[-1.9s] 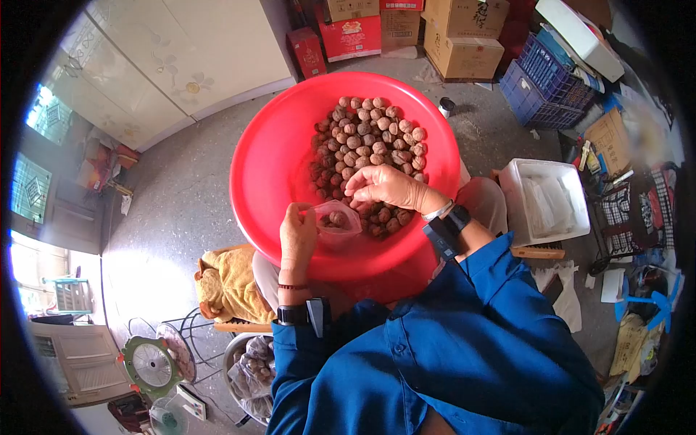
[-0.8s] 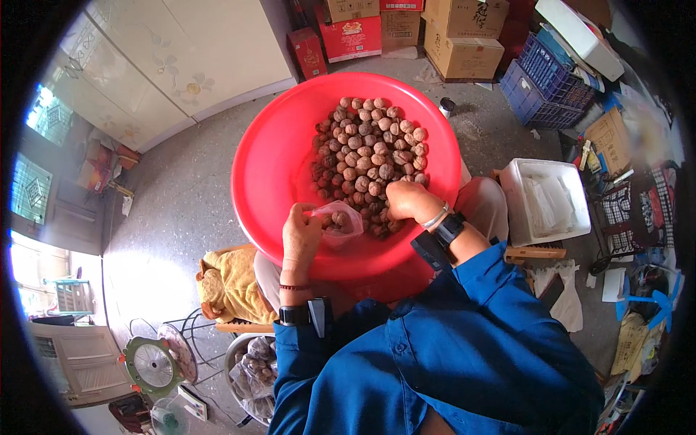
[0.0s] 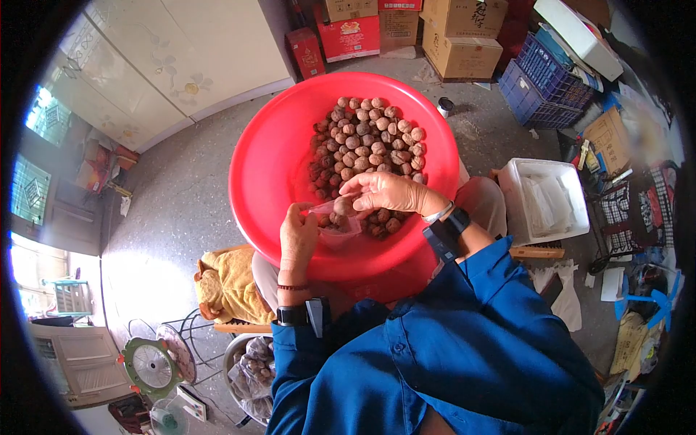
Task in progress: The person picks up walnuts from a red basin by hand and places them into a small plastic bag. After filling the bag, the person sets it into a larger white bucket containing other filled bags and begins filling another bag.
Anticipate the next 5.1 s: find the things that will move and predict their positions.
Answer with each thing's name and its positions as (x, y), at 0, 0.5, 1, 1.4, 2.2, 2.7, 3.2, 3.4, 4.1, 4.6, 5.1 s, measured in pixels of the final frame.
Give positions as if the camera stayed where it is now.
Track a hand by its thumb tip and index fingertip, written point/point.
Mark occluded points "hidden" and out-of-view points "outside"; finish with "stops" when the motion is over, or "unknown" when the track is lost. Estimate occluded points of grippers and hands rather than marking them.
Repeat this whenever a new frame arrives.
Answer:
small clear plastic bag: (337, 221) (336, 223) (337, 223) (340, 228) (340, 219) (345, 226) (344, 224) (342, 225) (349, 224) (343, 221) (230, 271)
left hand: (311, 213)/(311, 206) (307, 213)/(309, 207) (307, 214)/(308, 209) (313, 212)/(313, 213) (345, 224)/(323, 193) (326, 219)/(326, 214) (340, 226)/(337, 214) (325, 215)/(322, 212) (351, 225)/(340, 223) (327, 224)/(321, 229) (218, 296)/(201, 296)
right hand: (355, 200)/(342, 192) (359, 188)/(360, 188) (362, 197)/(369, 194) (360, 225)/(367, 228) (358, 201)/(357, 199) (356, 226)/(358, 213) (349, 208)/(351, 207) (347, 203)/(352, 207) (354, 206)/(353, 206) (338, 209)/(339, 205) (353, 193)/(353, 192)

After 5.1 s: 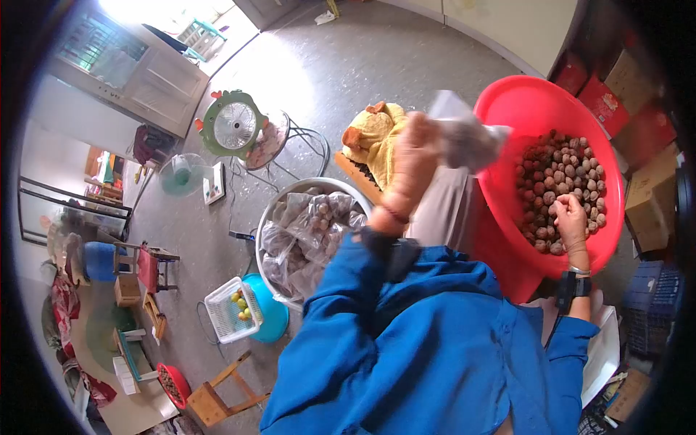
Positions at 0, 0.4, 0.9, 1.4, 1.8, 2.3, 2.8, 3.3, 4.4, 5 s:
small clear plastic bag: (468, 137) (284, 208) (276, 253) (286, 273) (298, 268) (297, 273) (302, 267) hidden hidden hidden
small clear plastic bag: hidden hidden hidden hidden hidden hidden hidden hidden (600, 357) (589, 186)
left hand: (437, 138)/(432, 122) (258, 206)/(261, 209) (254, 253)/(256, 257) (271, 274)/(271, 275) (300, 262)/(295, 256) (304, 266)/(287, 266) (299, 263)/(285, 260) (307, 212)/(291, 199) (530, 160)/(533, 159) (550, 177)/(545, 179)
right hand: (558, 199)/(558, 199) (556, 202)/(556, 199) (556, 202)/(554, 202) (557, 203)/(555, 203) (558, 202)/(557, 203) (557, 203)/(556, 204) (559, 204)/(558, 205) (578, 202)/(576, 203) (600, 358)/(599, 359) (582, 190)/(579, 189)

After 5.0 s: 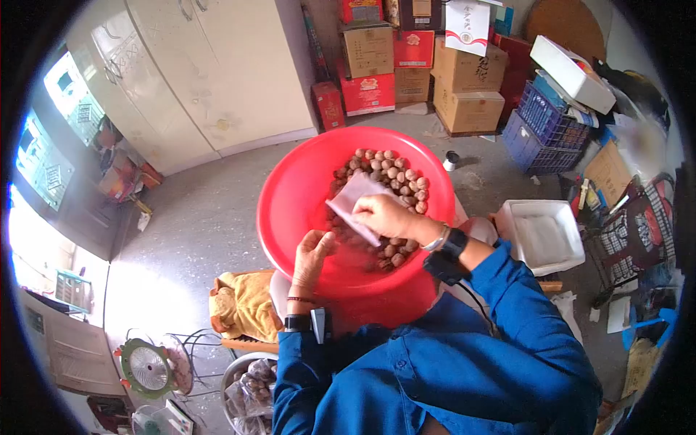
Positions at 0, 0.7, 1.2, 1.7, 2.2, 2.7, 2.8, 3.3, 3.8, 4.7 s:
small clear plastic bag: (359, 202) (328, 221) (329, 223) (326, 228) (325, 225) (330, 236) stops
left hand: (330, 232)/(331, 235) (322, 226)/(330, 233) (319, 228)/(326, 235) (309, 231)/(308, 229) (309, 228)/(306, 227) (313, 232)/(312, 228) stops
right hand: (355, 213)/(356, 213) (330, 231)/(331, 229) (333, 231)/(334, 234) (341, 220)/(346, 225) (367, 265)/(369, 265) (333, 218)/(334, 216) (330, 227)/(327, 221) (330, 228)/(331, 223) (334, 219)/(334, 217) (357, 245)/(357, 246)

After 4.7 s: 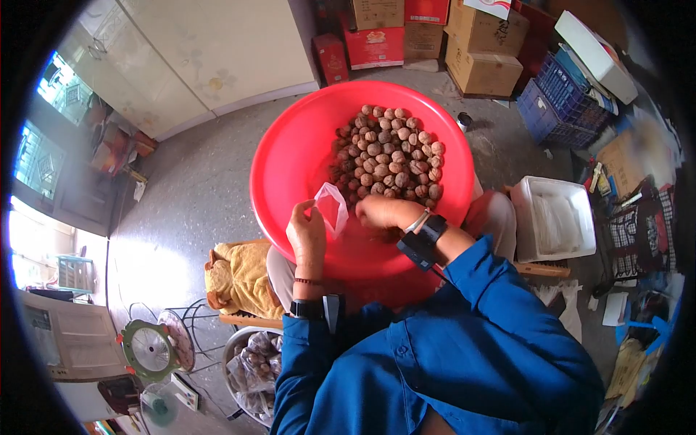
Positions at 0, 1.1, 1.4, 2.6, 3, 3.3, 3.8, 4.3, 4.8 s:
handful of walnuts: hidden hidden hidden (364, 172) (365, 165) (366, 165) (374, 162) stops
right hand: (363, 219)/(363, 218) (382, 175)/(386, 173) (386, 186)/(387, 185) (370, 157)/(365, 153) (375, 146)/(367, 146) (375, 146)/(365, 144) (379, 141)/(368, 150) (375, 141)/(360, 153) (372, 140)/(368, 155)

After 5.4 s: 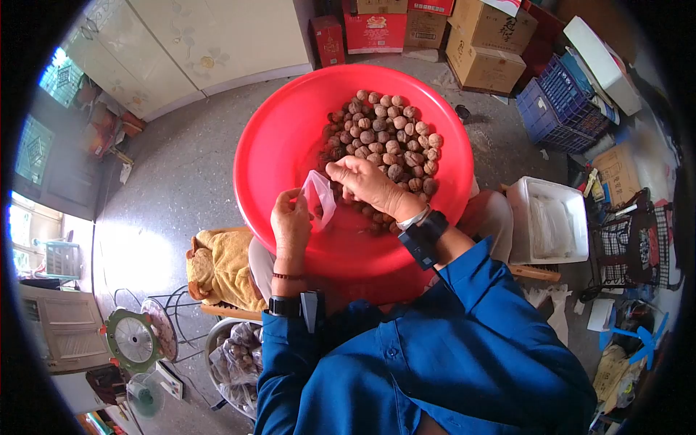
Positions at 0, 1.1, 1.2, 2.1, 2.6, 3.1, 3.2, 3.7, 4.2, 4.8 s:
brown walnut: hidden hidden hidden hidden (366, 171) (343, 168) (341, 167) hidden hidden hidden
right hand: (326, 171)/(330, 175) (334, 165)/(335, 166) (329, 170)/(326, 167) (379, 207)/(380, 205) (369, 183)/(369, 173) (339, 171)/(342, 163) (338, 169)/(342, 162) (343, 172)/(352, 171) (386, 221)/(385, 216) (365, 210)/(367, 204)

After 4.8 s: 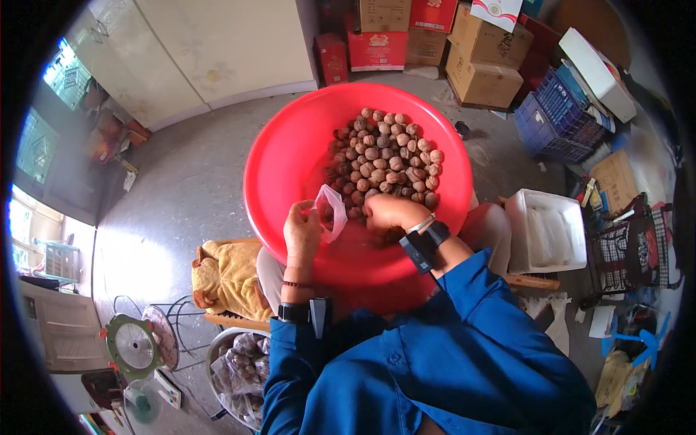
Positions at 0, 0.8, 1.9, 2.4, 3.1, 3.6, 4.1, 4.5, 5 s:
brown walnut: hidden hidden hidden hidden (353, 185) (337, 207) hidden hidden hidden
right hand: (371, 222)/(373, 217) (347, 182)/(347, 178) (375, 239)/(375, 238) (371, 242)/(373, 238) (349, 187)/(350, 180) (342, 191)/(342, 180) (383, 198)/(383, 193) (387, 197)/(386, 195) (363, 177)/(364, 166)

